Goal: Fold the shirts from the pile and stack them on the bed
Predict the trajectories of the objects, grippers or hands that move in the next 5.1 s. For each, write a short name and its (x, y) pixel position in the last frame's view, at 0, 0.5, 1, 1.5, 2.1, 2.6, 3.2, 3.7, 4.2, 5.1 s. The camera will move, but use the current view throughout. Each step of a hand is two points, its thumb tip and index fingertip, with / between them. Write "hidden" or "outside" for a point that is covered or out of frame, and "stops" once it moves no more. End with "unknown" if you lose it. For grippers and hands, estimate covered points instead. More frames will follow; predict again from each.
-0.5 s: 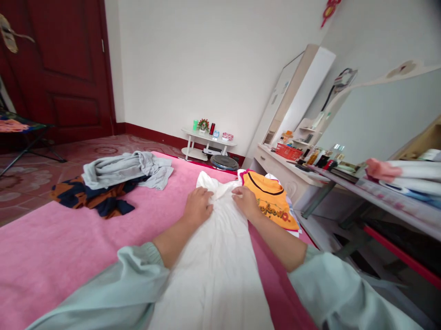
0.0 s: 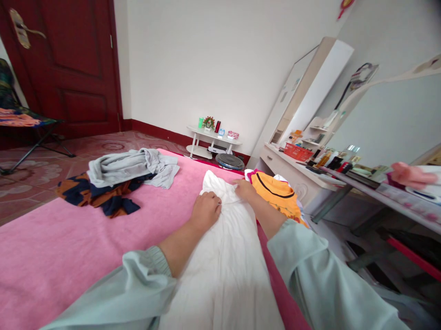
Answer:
white shirt: (224, 255) (223, 254) (220, 256) (217, 257) (224, 255) (222, 253) (222, 257) (217, 280) outside (229, 324)
left hand: (219, 206)/(220, 205) (218, 206)/(223, 191) (211, 199)/(215, 196) (202, 190)/(205, 189) (233, 214)/(227, 215) (222, 207)/(226, 202) (219, 204)/(217, 200) (215, 213)/(212, 199) (171, 274)/(186, 252) outside
right hand: (237, 191)/(231, 186) (236, 181)/(236, 172) (229, 202)/(226, 200) (229, 210)/(226, 211) (235, 184)/(233, 176) (233, 183)/(235, 177) (223, 201)/(223, 192) (238, 253)/(235, 229) outside outside

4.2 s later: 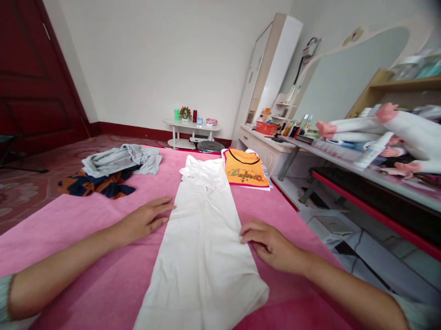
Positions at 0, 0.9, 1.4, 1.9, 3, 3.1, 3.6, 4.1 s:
white shirt: (203, 234) (205, 225) (202, 227) (201, 200) (200, 208) (199, 209) (199, 206) (199, 202)
left hand: (169, 218)/(177, 207) (152, 264)/(175, 244) unknown
right hand: (253, 243)/(242, 244) (251, 275)/(231, 258) (260, 317)/(232, 301) (231, 171)/(224, 173) (208, 186)/(204, 176) (205, 184)/(205, 174) (205, 184)/(208, 176) (207, 190)/(210, 181)

